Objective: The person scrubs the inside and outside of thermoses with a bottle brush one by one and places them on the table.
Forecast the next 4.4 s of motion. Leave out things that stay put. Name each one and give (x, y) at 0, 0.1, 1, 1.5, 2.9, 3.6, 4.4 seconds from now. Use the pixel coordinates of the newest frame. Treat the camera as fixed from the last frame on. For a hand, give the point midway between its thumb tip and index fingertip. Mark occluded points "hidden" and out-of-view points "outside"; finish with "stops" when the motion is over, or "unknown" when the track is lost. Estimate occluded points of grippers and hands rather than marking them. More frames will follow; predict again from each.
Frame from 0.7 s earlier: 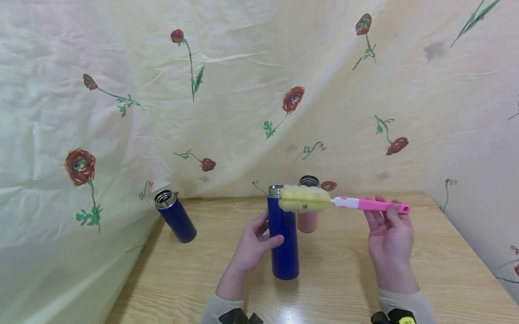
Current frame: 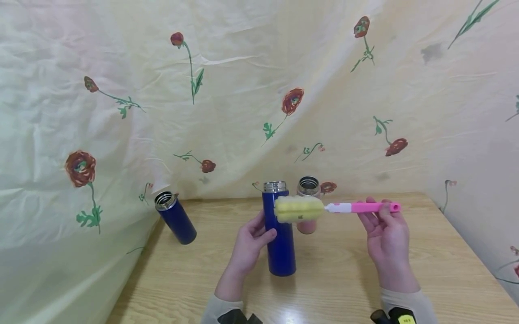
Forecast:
bottle brush with pink handle and yellow sponge: (337, 208) (335, 211) (325, 237) (336, 217) hidden (326, 235) (330, 230)
wide dark blue thermos: (279, 231) (278, 230) (267, 222) (275, 229) (279, 237) (270, 226) (271, 228)
left hand: (281, 218) (279, 217) (269, 211) (278, 217) (282, 220) (275, 216) (276, 217)
right hand: (392, 203) (390, 203) (366, 208) (388, 201) unknown

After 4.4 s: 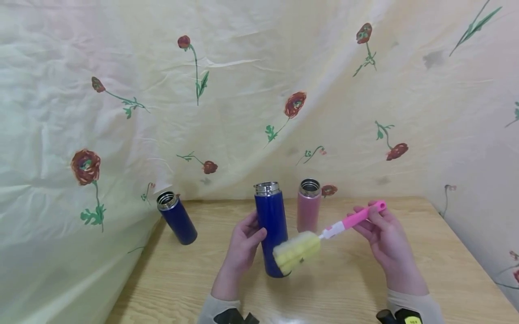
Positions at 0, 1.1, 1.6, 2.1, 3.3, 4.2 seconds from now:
bottle brush with pink handle and yellow sponge: (331, 231) (346, 208) (343, 210) hidden (317, 253) (319, 251)
wide dark blue thermos: (272, 229) (280, 241) (282, 238) (274, 231) (261, 216) (265, 218)
left hand: (277, 218) (288, 226) (286, 223) (277, 217) (259, 202) (264, 204)
right hand: (377, 209) (405, 205) (397, 204) unknown

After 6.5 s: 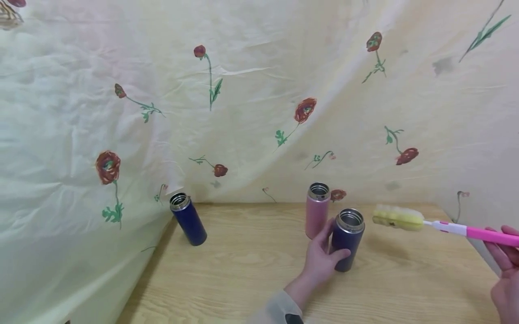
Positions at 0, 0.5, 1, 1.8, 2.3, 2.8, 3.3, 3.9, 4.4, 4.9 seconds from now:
bottle brush with pink handle and yellow sponge: hidden hidden hidden (243, 188) (211, 168) (180, 175) (176, 184) (181, 197) (197, 199) (252, 212)
slim blue thermos: (189, 220) (189, 220) (189, 220) (188, 218) (193, 221) (193, 222) (193, 221) (194, 223) (198, 223) (233, 221)
left hand: (349, 235) (286, 224) (201, 220) (194, 216) (197, 218) (197, 219) (197, 219) (199, 219) (205, 220) (243, 224)

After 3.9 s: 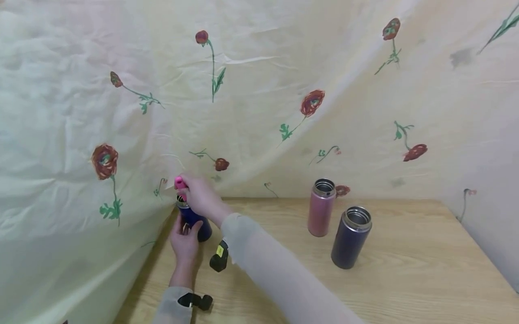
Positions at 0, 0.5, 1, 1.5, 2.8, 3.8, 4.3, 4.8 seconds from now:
bottle brush with pink handle and yellow sponge: (182, 193) (198, 195) (256, 210) (275, 222) (296, 229) (298, 219) (283, 230) (284, 237)
slim blue thermos: (195, 219) (199, 219) (236, 218) (253, 225) (253, 226) (256, 227) (259, 235) (262, 241)
left hand: (199, 215) (206, 215) (245, 221) (262, 226) (264, 227) (265, 229) (269, 237) (271, 243)
right hand: (186, 189) (200, 187) (266, 208) (293, 222) (332, 234) (331, 211) (296, 230) (292, 236)

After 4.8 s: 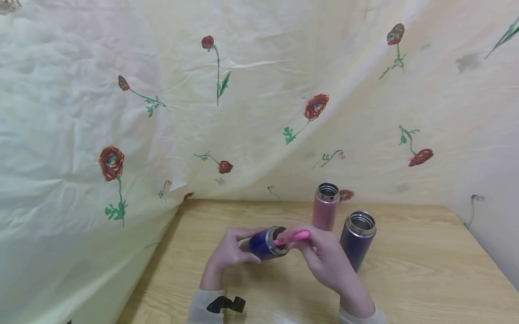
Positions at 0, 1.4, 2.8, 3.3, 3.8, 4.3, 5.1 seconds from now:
bottle brush with pink handle and yellow sponge: (285, 240) (303, 233) (378, 223) (332, 221) (325, 219) (320, 216) (331, 209)
slim blue thermos: (264, 244) (257, 234) (248, 223) (252, 225) (250, 227) (250, 227) (251, 222)
left hand: (273, 245) (265, 236) (256, 226) stops
right hand: (294, 240) (343, 228) (494, 251) (410, 219) (397, 215) (388, 213) (395, 212)

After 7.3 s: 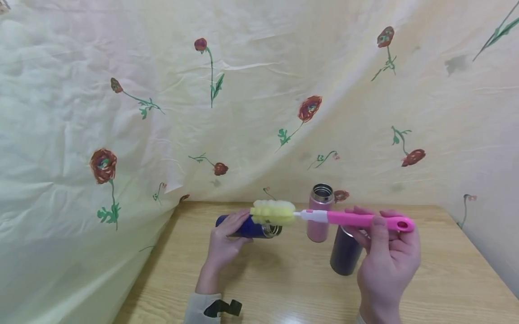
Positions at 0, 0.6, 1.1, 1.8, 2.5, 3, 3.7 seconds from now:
bottle brush with pink handle and yellow sponge: (319, 216) (326, 213) (339, 216) (352, 224) (336, 205) stops
slim blue thermos: (249, 227) (249, 225) (257, 227) (262, 230) (266, 236) stops
left hand: (260, 228) (258, 227) (264, 228) (270, 223) (270, 226) (270, 220) (272, 221)
right hand: (386, 214) (391, 214) (405, 217) (432, 221) (408, 209) (409, 209) (403, 209)

